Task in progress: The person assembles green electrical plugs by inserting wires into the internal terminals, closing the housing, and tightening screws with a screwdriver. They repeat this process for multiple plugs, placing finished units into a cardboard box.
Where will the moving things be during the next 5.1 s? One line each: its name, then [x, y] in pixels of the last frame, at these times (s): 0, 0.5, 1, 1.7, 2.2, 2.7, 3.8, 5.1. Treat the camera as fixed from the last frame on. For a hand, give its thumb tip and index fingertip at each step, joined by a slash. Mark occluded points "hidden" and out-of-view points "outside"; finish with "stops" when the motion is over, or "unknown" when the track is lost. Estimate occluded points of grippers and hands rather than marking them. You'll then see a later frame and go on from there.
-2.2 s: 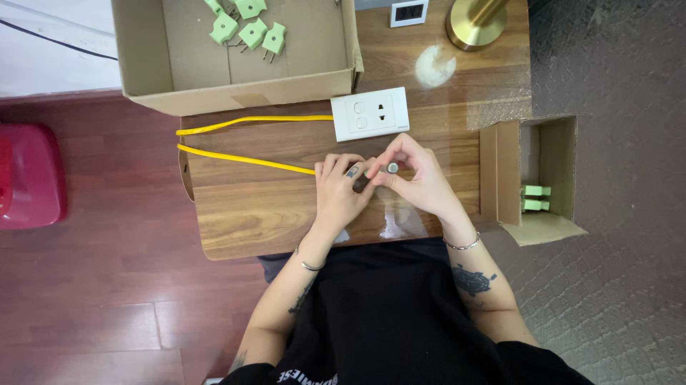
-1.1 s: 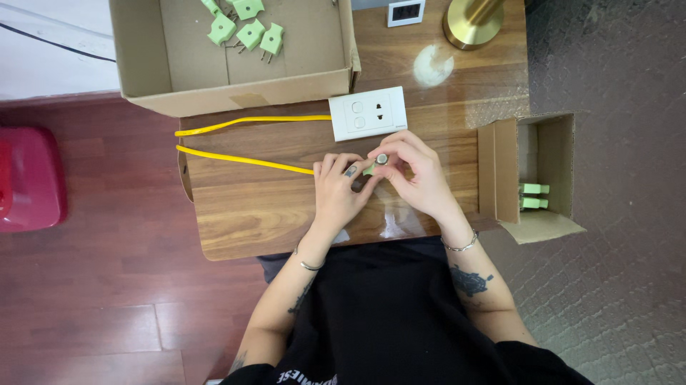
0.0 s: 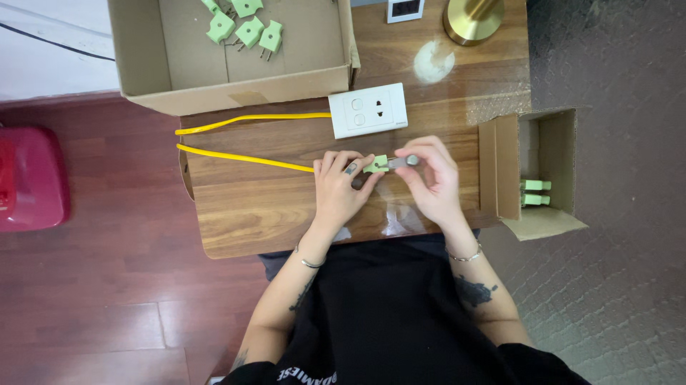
clear-handled tester screwdriver: [399, 163] [443, 137] [438, 114] stops
green plug housing cover: [377, 164] [378, 163] [378, 163] [378, 162] [380, 162] [381, 178] [378, 176] [388, 155]
green plug housing base: [377, 165] [378, 164] [378, 164] [378, 163] [380, 163] [381, 179] stops
left hand: [379, 174]/[373, 160] [379, 173]/[374, 158] [379, 173]/[374, 158] [382, 171]/[373, 154] [381, 170]/[373, 152] [382, 186]/[375, 169] [360, 181]/[361, 178] [360, 180]/[363, 178]
right hand: [395, 164]/[396, 151] [440, 143]/[443, 139] [440, 140]/[438, 134] [404, 151]/[393, 148] [407, 149]/[397, 147] [390, 167]/[384, 158] [383, 183]/[383, 169] [393, 163]/[389, 146]

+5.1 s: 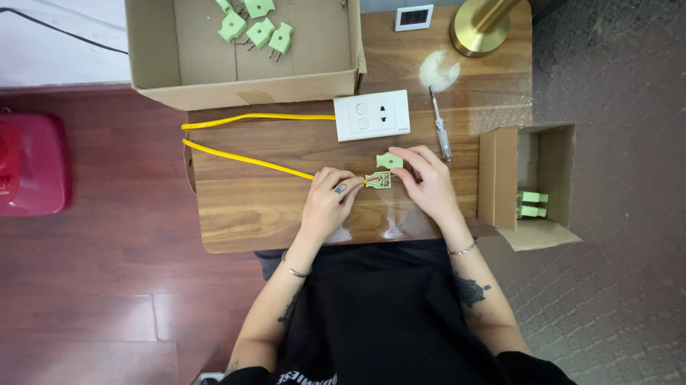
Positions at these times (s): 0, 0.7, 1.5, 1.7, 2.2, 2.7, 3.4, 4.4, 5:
right hand: [393, 168]/[391, 151] [399, 161]/[387, 152] [398, 161]/[385, 154] [399, 161]/[386, 156] [398, 160]/[386, 155] [399, 158]/[395, 152] [398, 169]/[395, 167] [399, 172]/[400, 172] [406, 165]/[404, 164]

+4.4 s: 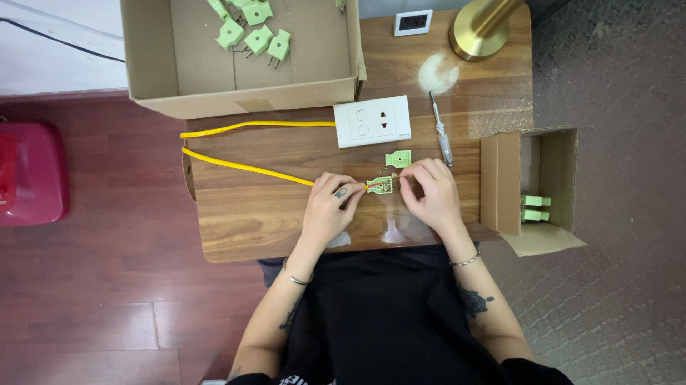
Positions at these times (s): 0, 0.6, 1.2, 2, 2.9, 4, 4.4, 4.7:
metal plug prong: [393, 188] [393, 189] [391, 188] [400, 175] hidden [397, 180] stops
left hand: [361, 189]/[363, 188] [361, 190]/[364, 188] [361, 189]/[364, 188] [361, 189]/[364, 188] [345, 197]/[358, 194] [363, 164]/[372, 161] [351, 172]/[362, 164] [367, 186]/[372, 175]
right hand: [401, 178]/[401, 178] [408, 171]/[406, 170] [395, 191]/[395, 188] [404, 177]/[406, 179] [388, 192]/[391, 178] stops

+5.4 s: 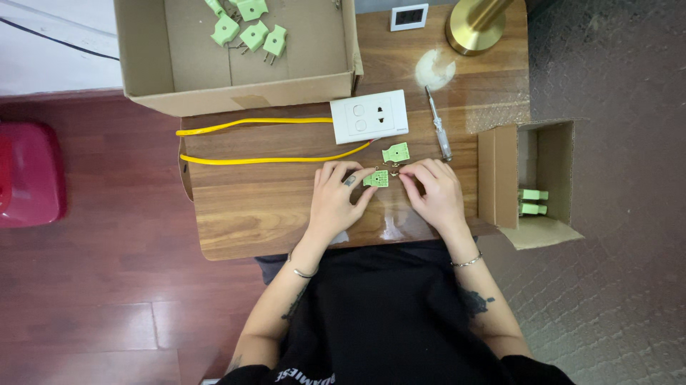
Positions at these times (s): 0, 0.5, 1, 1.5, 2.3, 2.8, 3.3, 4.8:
right hand: [401, 175]/[401, 175] [403, 176]/[402, 175] [391, 178]/[393, 178] [391, 180]/[392, 180] [407, 164]/[408, 165] [404, 166]/[407, 168] [393, 172]/[394, 173] [402, 162]/[396, 154]

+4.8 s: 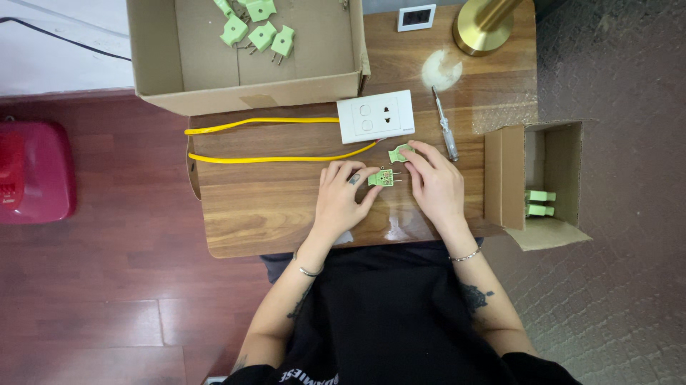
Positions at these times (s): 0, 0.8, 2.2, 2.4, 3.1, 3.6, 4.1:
green plug housing cover: [401, 154] [406, 155] [383, 179] stops
right hand: [408, 162]/[402, 154] [412, 161]/[410, 146] [385, 187]/[385, 169] [384, 187]/[384, 168] [384, 189]/[382, 178] [390, 185]/[389, 181] [386, 187]/[388, 174]

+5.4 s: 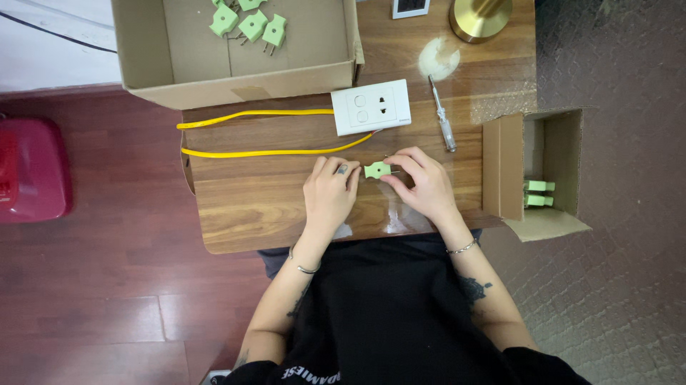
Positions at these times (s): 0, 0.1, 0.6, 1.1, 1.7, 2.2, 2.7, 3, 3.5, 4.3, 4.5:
green plug housing cover: [377, 171] [377, 171] [380, 171] [386, 172] [383, 171] [383, 173] [383, 174] [386, 172] [376, 155] stops
green plug housing base: [377, 169] [377, 169] [380, 169] [386, 170] [383, 169] [383, 171] [383, 172] [386, 174] [376, 156] stops
metal plug prong: [394, 165] [395, 165] [395, 165] hidden hidden hidden hidden hidden [380, 140] stops
metal plug prong: [394, 172] [395, 172] [395, 172] [396, 172] [395, 172] [395, 173] [394, 178] [392, 164] [387, 142] stops
left hand: [357, 170]/[357, 167] [357, 170]/[357, 168] [368, 174]/[370, 172] [378, 175]/[379, 170] [375, 179]/[377, 176] [375, 182]/[378, 171] [366, 182]/[375, 174] [374, 182]/[378, 174] [375, 168]/[372, 156] stops
right hand: [384, 175]/[385, 163] [384, 175]/[386, 163] [382, 176]/[385, 164] [383, 176]/[387, 163] [383, 177]/[386, 163] [382, 177]/[385, 162] [382, 183]/[386, 164] [383, 180]/[386, 163] [397, 160]/[396, 155] [388, 156]/[388, 156] [390, 155]/[390, 156]

